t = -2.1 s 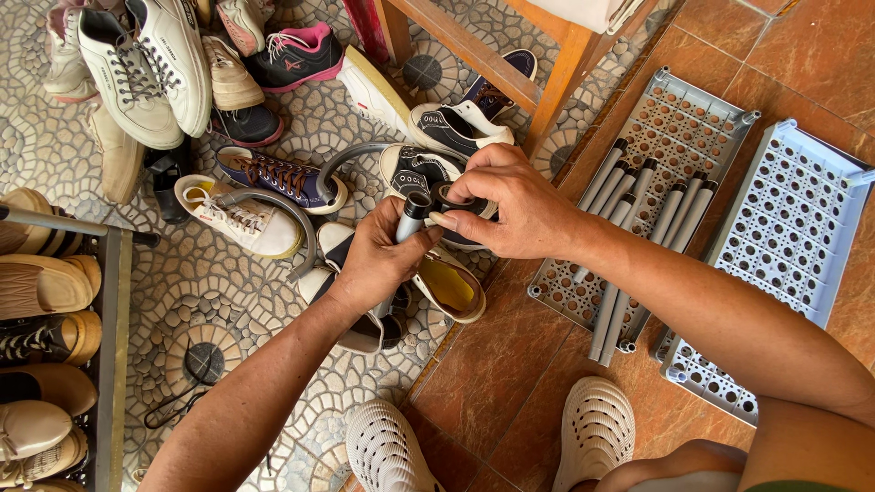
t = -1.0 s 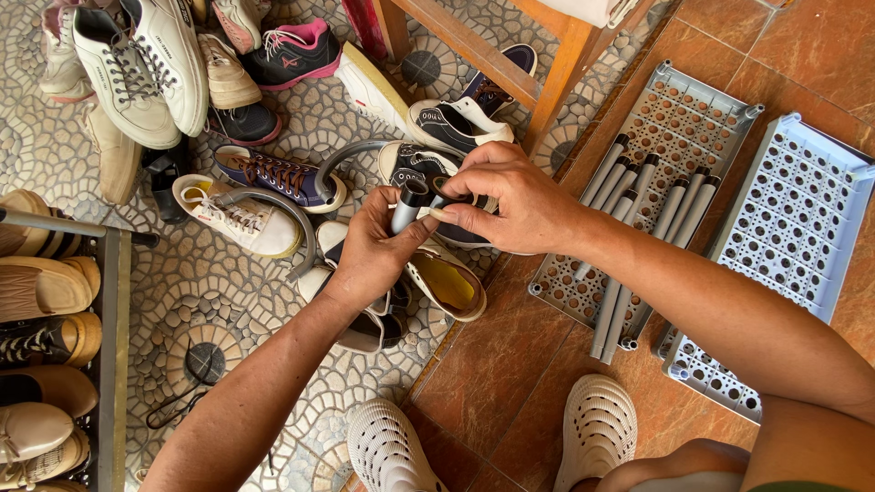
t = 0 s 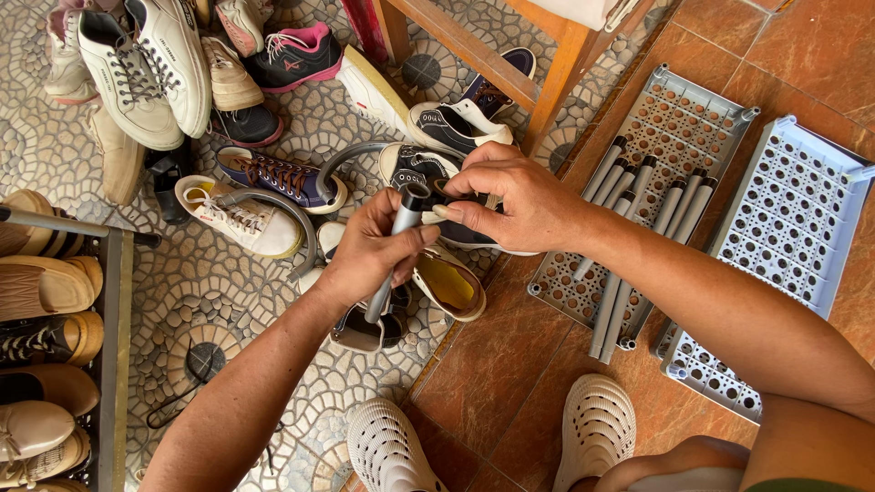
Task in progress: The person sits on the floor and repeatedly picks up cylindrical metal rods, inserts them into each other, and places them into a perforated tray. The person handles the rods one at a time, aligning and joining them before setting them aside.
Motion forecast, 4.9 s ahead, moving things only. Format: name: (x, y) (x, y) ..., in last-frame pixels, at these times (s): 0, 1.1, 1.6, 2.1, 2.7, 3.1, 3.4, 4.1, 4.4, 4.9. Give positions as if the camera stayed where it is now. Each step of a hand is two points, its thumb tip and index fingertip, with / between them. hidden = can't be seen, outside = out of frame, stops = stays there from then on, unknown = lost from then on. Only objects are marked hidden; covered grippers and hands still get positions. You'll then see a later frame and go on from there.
gray metal rod with black taped end: (394, 251) (398, 245) (396, 241) (397, 253) (398, 243) (397, 246) (397, 245) (380, 247) stops
roll of black tape: (459, 193) (460, 192) (464, 191) (461, 198) (460, 196) (461, 200) (461, 196) (497, 189) (513, 191) (510, 195)
left hand: (432, 232)/(418, 220) (430, 219)/(423, 212) (419, 206)/(431, 216) (414, 210)/(423, 219) (422, 202)/(428, 209) (429, 202)/(416, 204) (431, 198)/(411, 201) (409, 187)/(406, 195) (411, 198)/(409, 205) (381, 180)/(388, 216)
right hand: (453, 220)/(451, 197) (453, 217)/(451, 198) (456, 215)/(455, 195) (453, 219)/(453, 202) (445, 217)/(452, 200) (444, 216)/(450, 202) (441, 209)/(453, 198) (483, 190)/(490, 186) (496, 191)/(496, 191) (491, 195)/(495, 200)

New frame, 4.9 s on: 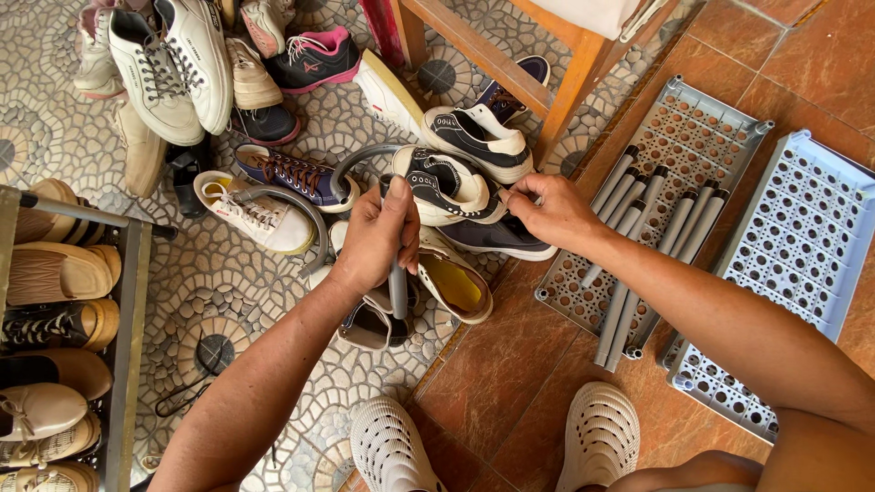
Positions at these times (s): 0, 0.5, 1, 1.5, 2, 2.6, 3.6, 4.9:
gray metal rod with black taped end: (394, 249) (391, 249) (398, 252) (412, 244) (463, 241) (511, 231) (510, 222) (498, 205)
roll of black tape: (525, 200) (511, 207) (464, 239) hidden hidden (542, 296) (539, 285) hidden
left hand: (401, 180)/(406, 216) (429, 203)/(425, 208) (435, 210)/(425, 205) (382, 157)/(423, 194) (463, 169)/(467, 185) (534, 174)/(539, 179) (481, 154)/(515, 150) (475, 183)/(476, 161)
right hand: (507, 198)/(510, 204) (486, 208)/(486, 182) (449, 238)/(416, 181) (451, 282)/(453, 279) (463, 293)/(482, 296) (496, 284)/(501, 280) (501, 271)/(512, 286) (511, 230)/(531, 229)

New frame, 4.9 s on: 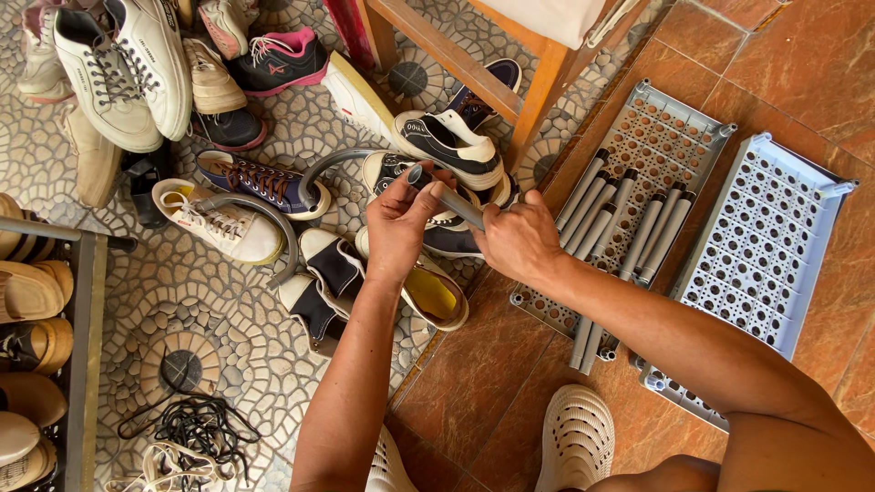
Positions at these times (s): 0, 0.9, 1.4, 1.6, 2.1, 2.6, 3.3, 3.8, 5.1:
gray metal rod with black taped end: (462, 206) (584, 243) (618, 235) (621, 229) hidden hidden hidden hidden hidden
roll of black tape: hidden hidden (630, 267) (623, 261) (586, 205) (481, 197) (429, 205) (432, 204) (471, 171)
gray metal rod: (584, 332) (584, 332) (584, 332) (574, 309) (542, 209) (405, 220) (338, 225) (351, 221) (462, 180)
left hand: (436, 186)/(437, 163) (525, 229)/(521, 230) (566, 306)/(548, 300) (570, 317)/(549, 314) (531, 219)/(534, 223) (455, 214)/(459, 194) (408, 213)/(416, 203) (412, 211)/(411, 221) (448, 168)/(438, 175)
right hand: (476, 231)/(497, 229) (565, 268)/(565, 283) (623, 213)/(612, 248) (650, 201)/(604, 227) (599, 181)/(562, 168) (488, 207)/(467, 179) (440, 215)/(420, 192) (443, 214)/(425, 192) (473, 179)/(460, 155)

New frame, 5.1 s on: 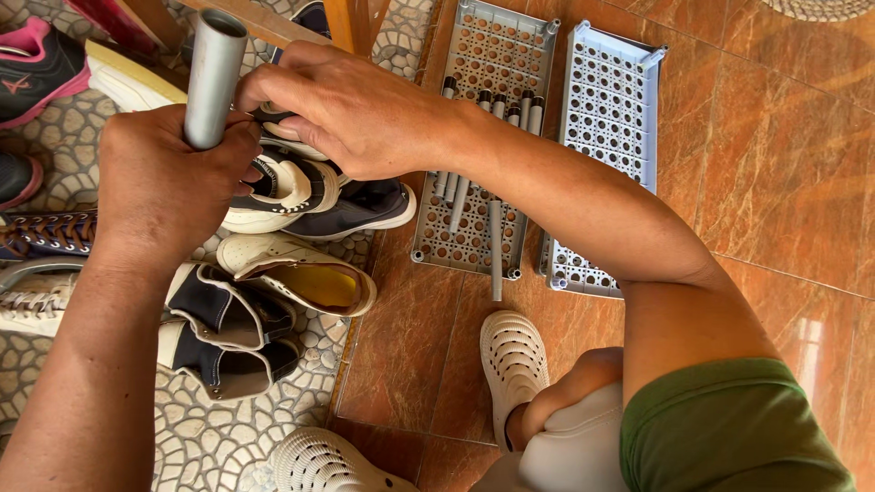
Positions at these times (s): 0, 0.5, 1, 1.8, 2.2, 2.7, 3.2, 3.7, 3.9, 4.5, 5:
roll of black tape: (280, 126) (284, 132) (288, 133) (297, 163) (296, 176) (299, 185) (282, 142) (270, 134) (270, 134) (278, 141) (279, 147)
gray metal rod: (201, 130) (211, 140) (221, 145) (180, 173) (196, 192) (185, 195) (176, 193) (196, 191) (207, 199) stops
left hand: (248, 129)/(243, 142) (247, 135)/(234, 151) (255, 164)/(248, 152) (231, 203)/(233, 200) (245, 215)/(240, 215) (239, 215)/(231, 209) (191, 160)/(219, 167) (209, 158)/(224, 135) (222, 162)/(234, 144) (216, 152)/(235, 146) (230, 156)/(229, 158)
right hand: (287, 134)/(258, 109) (285, 139)/(254, 110) (300, 159)/(291, 131) (303, 187)/(275, 164) (294, 200)/(278, 186) (288, 206)/(285, 198) (274, 159)/(265, 149) (269, 148)/(256, 133) (268, 147)/(255, 134) (272, 153)/(263, 144) (270, 162)/(262, 155)

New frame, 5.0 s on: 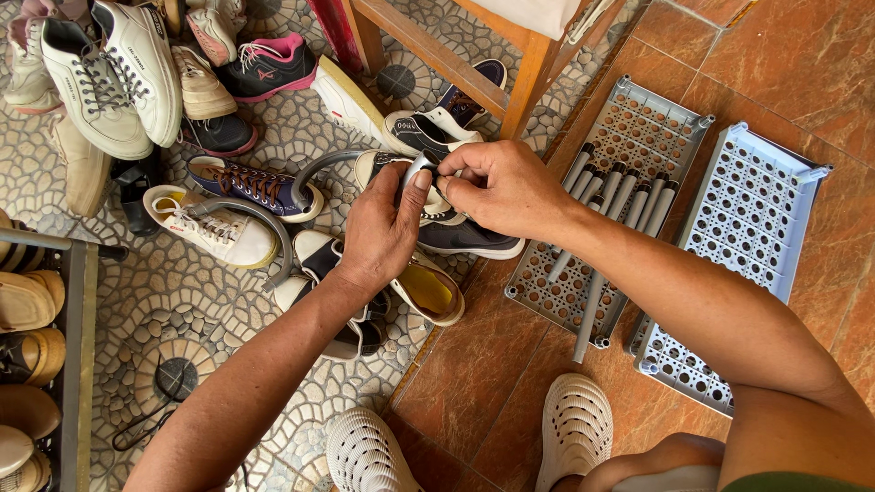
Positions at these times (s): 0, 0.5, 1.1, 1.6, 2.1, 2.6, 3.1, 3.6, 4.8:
gray metal rod: (399, 205) (396, 205) (397, 205) (396, 205) (396, 205) (389, 204) (378, 205) (379, 205) (375, 213)
left hand: (426, 175)/(416, 176) (411, 169)/(414, 172) (424, 175)/(412, 180) (420, 172)/(411, 178) (421, 170)/(409, 181) (415, 167)/(399, 188) (394, 163)/(400, 182) (394, 164)/(398, 181) (380, 156)/(393, 195)
right hand: (448, 187)/(441, 180) (440, 187)/(435, 183) (439, 192)/(432, 189) (437, 189)/(430, 188) (436, 190)/(428, 184) (428, 189)/(427, 174) (429, 184)/(442, 179) (436, 183)/(459, 184) (430, 172)/(454, 169)

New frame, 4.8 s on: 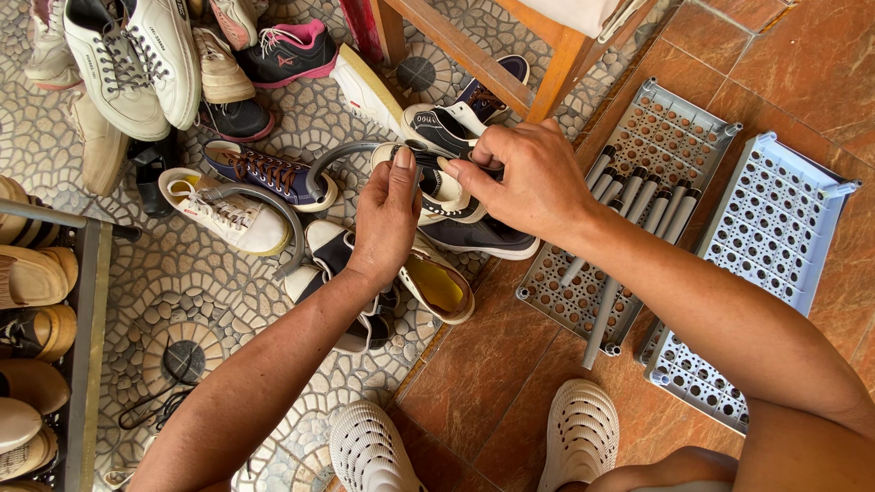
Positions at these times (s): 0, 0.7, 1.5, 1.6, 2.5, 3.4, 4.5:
left hand: (405, 151)/(415, 191) (424, 168)/(426, 191) (432, 186)/(427, 184) (431, 182)/(427, 179) (433, 197)/(416, 192) (445, 201)/(427, 185) (428, 189)/(414, 187)
right hand: (454, 170)/(478, 168) (454, 174)/(479, 170) (456, 183)/(475, 177) (455, 182)/(475, 180) (460, 191)/(468, 174) (456, 196)/(467, 179) (452, 191)/(468, 183)

